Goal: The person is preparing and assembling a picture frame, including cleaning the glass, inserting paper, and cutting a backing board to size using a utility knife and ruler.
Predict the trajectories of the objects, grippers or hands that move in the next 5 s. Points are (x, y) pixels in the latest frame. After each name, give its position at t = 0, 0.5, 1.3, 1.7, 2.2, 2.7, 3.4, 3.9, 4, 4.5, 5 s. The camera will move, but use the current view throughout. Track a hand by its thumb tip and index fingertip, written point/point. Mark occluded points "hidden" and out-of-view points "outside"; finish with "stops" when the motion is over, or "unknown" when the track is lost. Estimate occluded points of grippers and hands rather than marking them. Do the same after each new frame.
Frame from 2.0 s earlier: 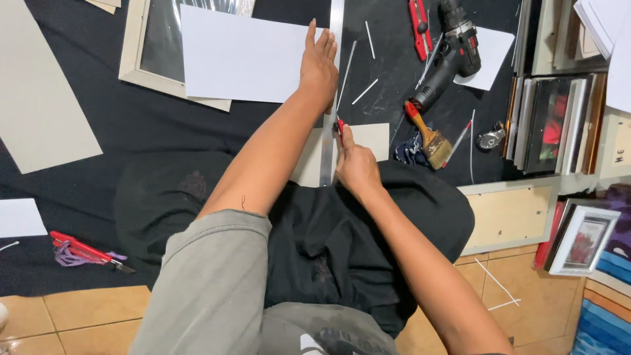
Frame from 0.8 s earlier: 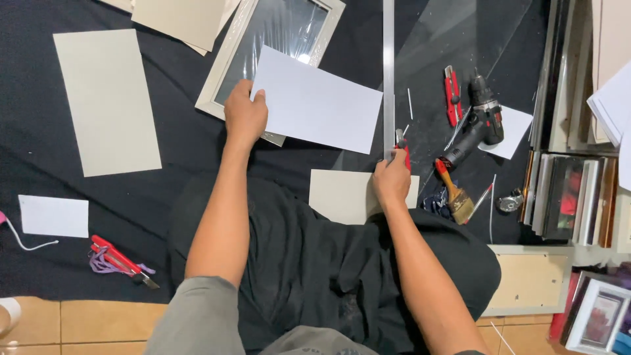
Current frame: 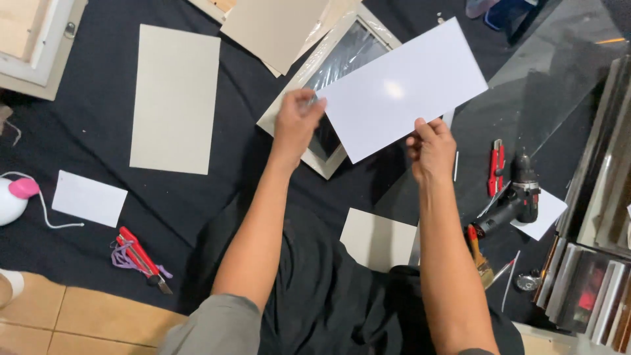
white paper sheet: (402, 91) (359, 97) (352, 99) (355, 97) (360, 102) (350, 101) (352, 95) (351, 93) (349, 89) (346, 89) (350, 116)
cream picture frame with glass: (333, 74) (333, 74) (333, 74) (333, 74) (333, 74) (335, 87) (342, 88) (343, 87) (343, 86) (344, 89) (350, 115)
left hand: (326, 101)/(312, 96) (247, 79)/(238, 86) (251, 80)/(242, 87) (250, 81)/(241, 87) (256, 81)/(246, 86) (285, 113)/(267, 98) (278, 112)/(272, 102) (278, 112)/(273, 102) (278, 112)/(272, 102) (290, 111)/(274, 104) (308, 116)/(290, 120)
right hand: (420, 119)/(425, 120) (377, 113)/(381, 110) (371, 115)/(374, 115) (374, 116)/(377, 115) (378, 121)/(384, 115) (370, 119)/(391, 104) (373, 112)/(390, 106) (372, 112)/(386, 107) (370, 110)/(382, 105) (371, 115)/(384, 119) (376, 146)/(385, 150)

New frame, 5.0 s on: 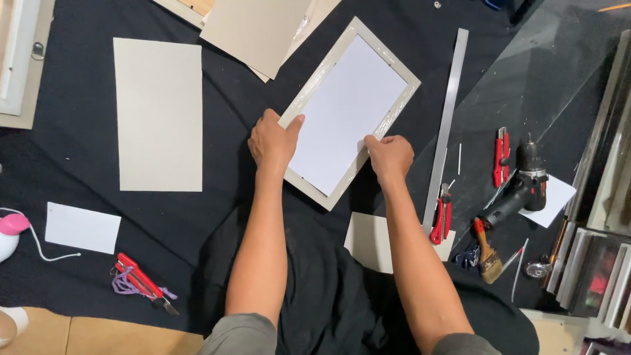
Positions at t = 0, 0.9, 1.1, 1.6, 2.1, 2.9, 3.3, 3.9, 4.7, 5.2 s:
left hand: (299, 119)/(281, 124) (290, 122)/(278, 120) (292, 122)/(279, 121) (299, 128)/(281, 120) (334, 177)/(317, 135) (339, 176)/(320, 138) (338, 177)/(321, 136) (315, 144)/(288, 108) (312, 149)/(277, 108) (307, 102)/(275, 88)
right hand: (372, 144)/(381, 147) (312, 186)/(336, 138) (318, 180)/(338, 144) (351, 176)/(353, 153) (349, 173)/(349, 181) (344, 171)/(342, 186) (345, 170)/(343, 185) (362, 147)/(379, 143) (351, 144)/(376, 123) (320, 113)/(335, 95)

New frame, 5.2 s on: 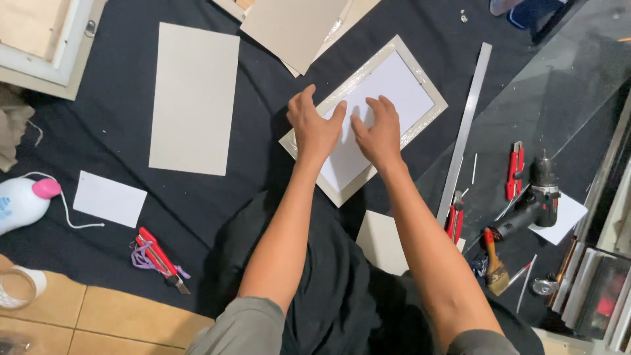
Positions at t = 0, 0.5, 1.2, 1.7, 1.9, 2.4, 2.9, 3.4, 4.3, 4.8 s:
clear plastic sheet: (335, 30) (333, 5) (345, 82) (367, 123) (367, 124) (368, 116) (362, 115) (368, 118) (367, 112) (367, 112)
beige cardboard sheet: (294, 26) (294, 26) (294, 26) (294, 26) (294, 26) (294, 26) (294, 26) (294, 26) (294, 26) (289, 12)
left hand: (344, 105)/(313, 89) (313, 83)/(299, 80) (335, 104)/(335, 98) (318, 148)/(315, 140) (310, 147)/(310, 144) (305, 110)/(281, 100) (301, 98)/(275, 93) (309, 137)/(281, 118) (303, 95)/(287, 92) (252, 99)/(243, 95)
right hand: (354, 117)/(369, 101) (328, 22)/(333, 30) (385, 118)/(368, 112) (409, 109)/(412, 109) (418, 108)/(418, 106) (374, 134)/(387, 116) (332, 167)/(351, 130) (365, 121)/(395, 95) (325, 75)/(340, 62) (278, 68)/(283, 57)

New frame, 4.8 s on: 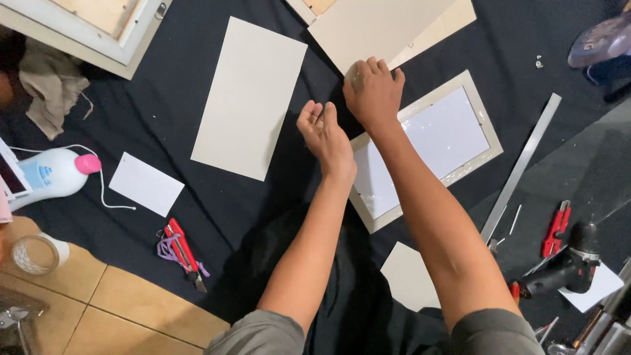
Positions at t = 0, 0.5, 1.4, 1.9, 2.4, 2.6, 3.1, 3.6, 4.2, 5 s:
cream picture frame with glass: (419, 151) (419, 151) (419, 151) (419, 151) (419, 151) (419, 151) (429, 159) (429, 164) (430, 167) (433, 163)
clear plastic sheet: (426, 146) (426, 146) (426, 146) (426, 146) (443, 148) (452, 176) stops
beige cardboard sheet: (380, 28) (246, 75) (256, 101) stops
wooden backing board with hangers: (439, 28) (439, 28) (402, 20) (497, 63) (550, 199) (567, 216) (567, 216) (567, 216) (561, 215) (557, 207)
left hand: (328, 110)/(316, 103) (350, 119)/(348, 118) (361, 114)/(347, 107) (405, 142)/(384, 111) (445, 216)/(436, 154) (418, 167)/(399, 125) (400, 153)/(383, 131) (397, 153)/(394, 136) (402, 157)/(394, 132) (404, 152)/(391, 131)
right hand: (353, 80)/(361, 70) (240, 148)/(247, 150) (366, 51)/(400, 63) (487, 106)/(485, 102) (541, 226)/(555, 234) (493, 224)/(503, 223) (435, 214)/(434, 208) (431, 216)/(432, 214) (526, 229)/(557, 247) (515, 280)/(522, 280)

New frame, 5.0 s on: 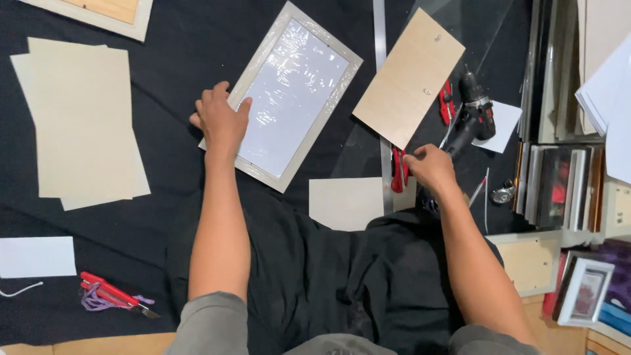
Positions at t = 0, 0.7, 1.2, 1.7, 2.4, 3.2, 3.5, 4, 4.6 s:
cream picture frame with glass: (282, 97) (276, 105) (260, 101) (270, 96) (280, 96) stops
wooden backing board with hangers: (409, 79) (409, 68) (282, 85) (278, 88) (276, 96) stops
left hand: (249, 101)/(226, 87) (218, 94)/(209, 87) (203, 126)/(198, 112) (217, 126)/(212, 120) (212, 128)/(211, 118) (210, 128)/(206, 114) (212, 128)/(206, 112) (221, 128)/(210, 112) (215, 128)/(210, 114)
right hand: (409, 160)/(419, 157) (404, 120)/(403, 121) (293, 138)/(299, 143) (286, 140)/(293, 146) (287, 147)/(304, 152) (250, 144)/(233, 111) (253, 144)/(237, 114) (253, 145)/(235, 117) (263, 141)/(240, 106)

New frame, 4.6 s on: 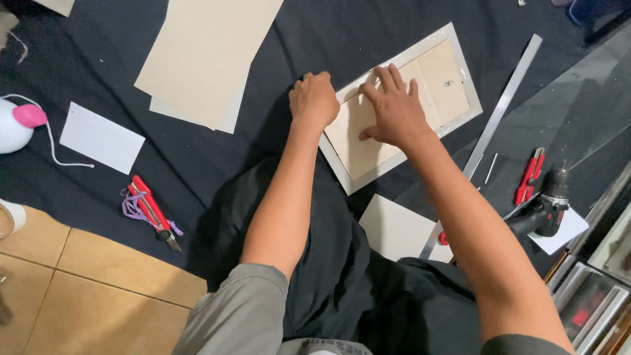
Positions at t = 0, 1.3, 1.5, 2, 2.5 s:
left hand: (323, 101)/(323, 85) (356, 96)/(341, 93) (355, 96)/(341, 94) (347, 91)/(345, 85) (342, 92)/(344, 90)

